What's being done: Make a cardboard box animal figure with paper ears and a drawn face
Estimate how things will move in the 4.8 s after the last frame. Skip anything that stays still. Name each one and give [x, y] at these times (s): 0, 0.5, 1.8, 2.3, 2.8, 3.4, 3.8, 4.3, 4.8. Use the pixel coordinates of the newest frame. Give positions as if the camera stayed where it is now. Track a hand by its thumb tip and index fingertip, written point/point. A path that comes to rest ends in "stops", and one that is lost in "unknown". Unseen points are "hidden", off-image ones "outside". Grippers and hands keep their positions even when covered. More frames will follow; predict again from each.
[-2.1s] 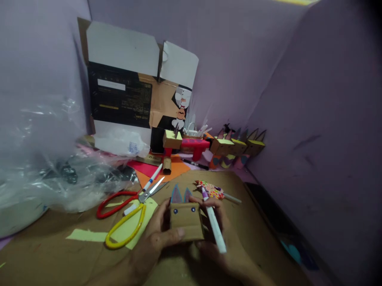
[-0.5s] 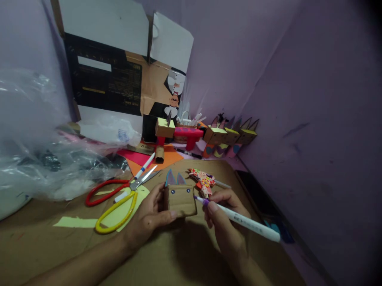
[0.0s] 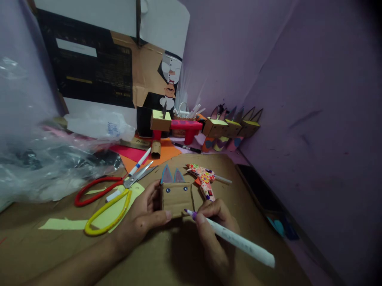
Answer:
white marker with purple tip: [230, 237] [227, 236] [221, 237] [227, 231] [225, 230] [230, 231] [225, 228] [222, 230] [222, 229]
right hand: [198, 212]/[202, 224] [195, 212]/[198, 223] [190, 215]/[194, 225] [196, 212]/[199, 223] [194, 210]/[197, 220] [199, 210]/[200, 222] [194, 209]/[197, 219] [191, 209]/[193, 219] [191, 210]/[194, 221]

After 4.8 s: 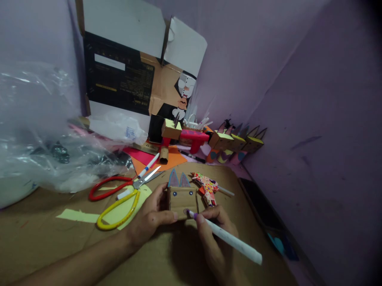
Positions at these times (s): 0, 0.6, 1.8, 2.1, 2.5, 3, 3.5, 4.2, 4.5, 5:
white marker with purple tip: [226, 236] [223, 236] [227, 236] [226, 237] [226, 235] [224, 236] [226, 235] [231, 238] [228, 236] [234, 239]

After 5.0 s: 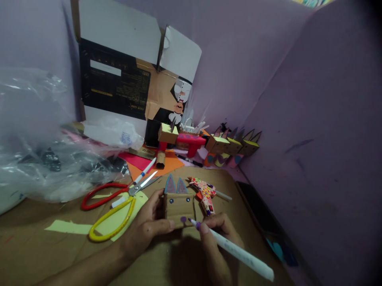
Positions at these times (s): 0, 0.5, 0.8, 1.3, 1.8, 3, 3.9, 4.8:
white marker with purple tip: [232, 248] [225, 244] [223, 244] [222, 247] [237, 238] [250, 232] [227, 248] [225, 250]
left hand: [176, 223]/[177, 192] [176, 226]/[177, 192] [177, 226]/[177, 192] [176, 226]/[177, 192] [176, 223]/[178, 192] [179, 227]/[181, 195] [179, 234]/[181, 193] [178, 234]/[181, 194]
right hand: [200, 221]/[201, 236] [196, 221]/[199, 234] [194, 221]/[197, 233] [192, 223]/[195, 236] [209, 215]/[209, 225] [220, 207]/[218, 216] [201, 225]/[202, 238] [195, 226]/[197, 238]

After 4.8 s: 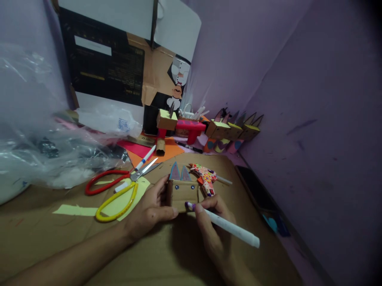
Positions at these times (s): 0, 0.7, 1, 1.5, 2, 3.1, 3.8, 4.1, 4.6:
white marker with purple tip: [224, 224] [223, 226] [225, 225] [226, 224] [236, 220] [218, 215] [217, 218] [217, 218] [213, 218]
right hand: [197, 205]/[199, 216] [194, 208]/[197, 218] [195, 208]/[198, 219] [198, 207]/[201, 218] [208, 203]/[210, 214] [192, 198]/[193, 206] [191, 199]/[192, 209] stops

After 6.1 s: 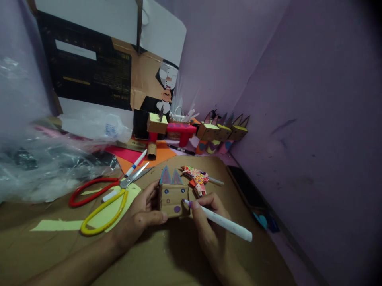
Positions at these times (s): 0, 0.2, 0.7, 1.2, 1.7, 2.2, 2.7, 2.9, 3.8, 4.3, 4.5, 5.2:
white marker with purple tip: [218, 219] [219, 219] [218, 218] [220, 216] [220, 219] [236, 217] [221, 219] [220, 214] stops
right hand: [193, 202]/[194, 211] [193, 201]/[194, 211] [193, 201]/[195, 212] [194, 200]/[196, 212] [195, 200]/[197, 212] [210, 196]/[209, 207] [197, 202]/[199, 212] [197, 198]/[199, 209] [193, 197]/[195, 208] stops

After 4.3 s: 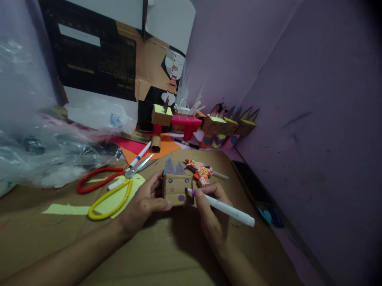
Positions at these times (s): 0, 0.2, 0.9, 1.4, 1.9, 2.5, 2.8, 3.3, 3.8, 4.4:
white marker with purple tip: [221, 207] [221, 207] [224, 207] [225, 204] [223, 205] [234, 204] [233, 205] [223, 206] [222, 206] [227, 207]
right hand: [198, 190]/[199, 201] [197, 190]/[198, 201] [199, 190]/[200, 201] [200, 187]/[202, 199] [199, 189]/[200, 200] [209, 185]/[209, 197] [206, 187]/[207, 199] [199, 188]/[200, 200] [197, 190]/[198, 200] [202, 189]/[203, 201]

